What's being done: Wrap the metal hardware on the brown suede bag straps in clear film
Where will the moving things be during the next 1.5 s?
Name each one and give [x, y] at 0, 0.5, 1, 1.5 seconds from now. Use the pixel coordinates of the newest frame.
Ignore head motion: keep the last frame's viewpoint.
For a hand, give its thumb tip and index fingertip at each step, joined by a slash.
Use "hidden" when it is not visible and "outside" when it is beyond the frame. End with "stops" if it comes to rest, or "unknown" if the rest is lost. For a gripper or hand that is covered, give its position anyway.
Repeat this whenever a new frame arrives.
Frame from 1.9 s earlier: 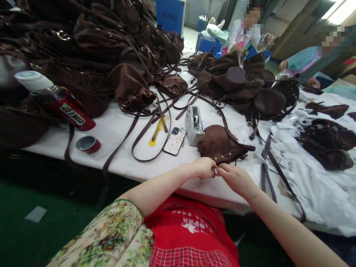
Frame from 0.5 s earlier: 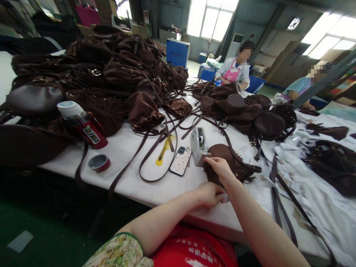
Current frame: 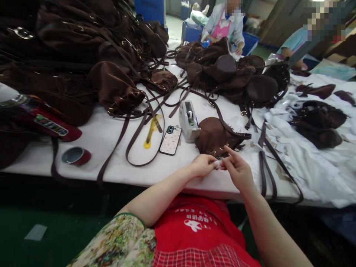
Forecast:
film-wrapped strap coil: [218, 164] [222, 164] [222, 163] [215, 171]
left hand: [218, 165]/[219, 167] [217, 166]/[220, 165] [220, 165]/[221, 167] [215, 177]/[214, 179]
right hand: [225, 160]/[224, 149] [222, 168]/[228, 157] [221, 169]/[222, 157] [243, 160]/[239, 156]

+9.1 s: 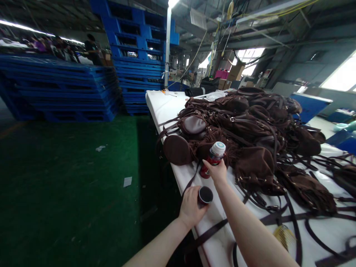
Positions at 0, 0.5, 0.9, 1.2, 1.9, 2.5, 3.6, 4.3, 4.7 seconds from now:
red thermos bottle: [211, 163] hidden hidden hidden hidden outside outside outside outside
white thermos stopper: [219, 148] hidden hidden hidden hidden hidden outside outside outside
left hand: [207, 205]/[203, 189] [209, 202]/[203, 177] outside/[227, 254] [240, 258]/[219, 230] [241, 257]/[231, 230] [236, 260]/[247, 218] [172, 211]/[173, 231] [165, 215]/[169, 234] [167, 213]/[169, 232]
right hand: [204, 161]/[213, 160] [259, 237]/[255, 223] outside outside/[231, 255] outside/[239, 246] [229, 255]/[235, 234] [230, 234]/[236, 224] [229, 229]/[237, 222] [229, 229]/[236, 222]

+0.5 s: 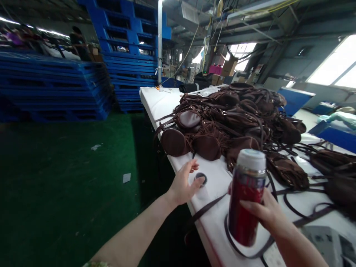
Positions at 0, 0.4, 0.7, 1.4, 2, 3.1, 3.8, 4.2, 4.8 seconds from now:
red thermos bottle: [246, 204] outside outside outside outside [230, 229] [225, 225] stops
white thermos stopper: [251, 159] hidden hidden hidden outside [159, 228] [146, 232] [148, 229] [147, 232]
left hand: [202, 179]/[197, 161] [229, 216]/[216, 211] [225, 211]/[210, 198] [226, 211]/[220, 197] [222, 214]/[232, 187] [173, 190]/[174, 207] [167, 194]/[171, 210] stops
right hand: [240, 198]/[238, 190] outside/[218, 240] [215, 235]/[221, 218] [223, 230]/[227, 211] [219, 219]/[224, 204] [221, 207]/[227, 199] stops

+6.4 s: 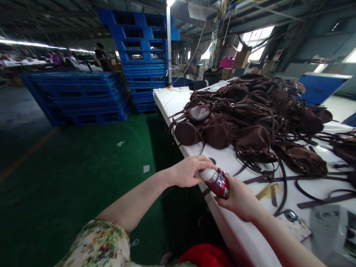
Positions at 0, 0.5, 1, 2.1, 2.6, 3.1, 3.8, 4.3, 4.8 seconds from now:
red thermos bottle: [221, 187] [227, 188] [239, 232] hidden [237, 156] stops
white thermos stopper: [206, 174] [210, 167] [210, 188] hidden hidden hidden hidden hidden [232, 134]
left hand: [208, 184]/[219, 170] [219, 177]/[216, 160] [219, 210]/[229, 185] unknown
right hand: [220, 196]/[221, 184] [225, 198]/[227, 185] [243, 250]/[219, 225] outside outside outside unknown

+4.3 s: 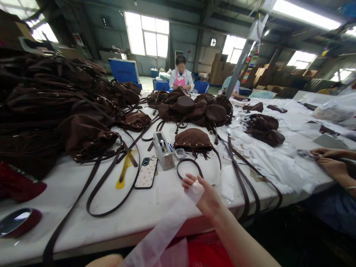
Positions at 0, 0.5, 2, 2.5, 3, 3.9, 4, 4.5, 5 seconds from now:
long clear film sleeve: [167, 226] outside hidden hidden [155, 239] [159, 246] [159, 244] [155, 252] [161, 243]
right hand: [199, 176]/[189, 177] [141, 221]/[137, 234] [191, 197]/[189, 198] [184, 199]/[178, 200] [171, 217]/[167, 224] [171, 226]/[172, 231] [175, 221]/[176, 224] [163, 247]/[161, 249] [171, 235]/[170, 234]

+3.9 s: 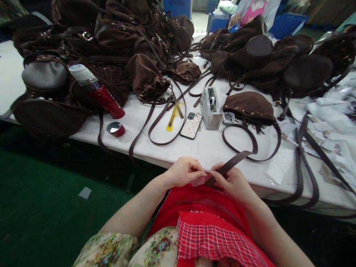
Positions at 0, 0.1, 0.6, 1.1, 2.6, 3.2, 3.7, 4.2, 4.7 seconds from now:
long clear film sleeve: [199, 179] [198, 178] [195, 181] [199, 178] hidden [197, 172] [199, 170] [202, 164] [218, 154]
left hand: [207, 175]/[206, 177] [206, 173]/[204, 176] [199, 172]/[199, 176] [200, 179]/[199, 181] unknown
right hand: [212, 172]/[210, 176] [216, 170]/[215, 173] [201, 181]/[197, 182] [208, 177]/[207, 176] [242, 137]/[223, 134] [218, 149]/[211, 144] [218, 154]/[207, 147] [210, 153]/[202, 154] [224, 144]/[215, 144]

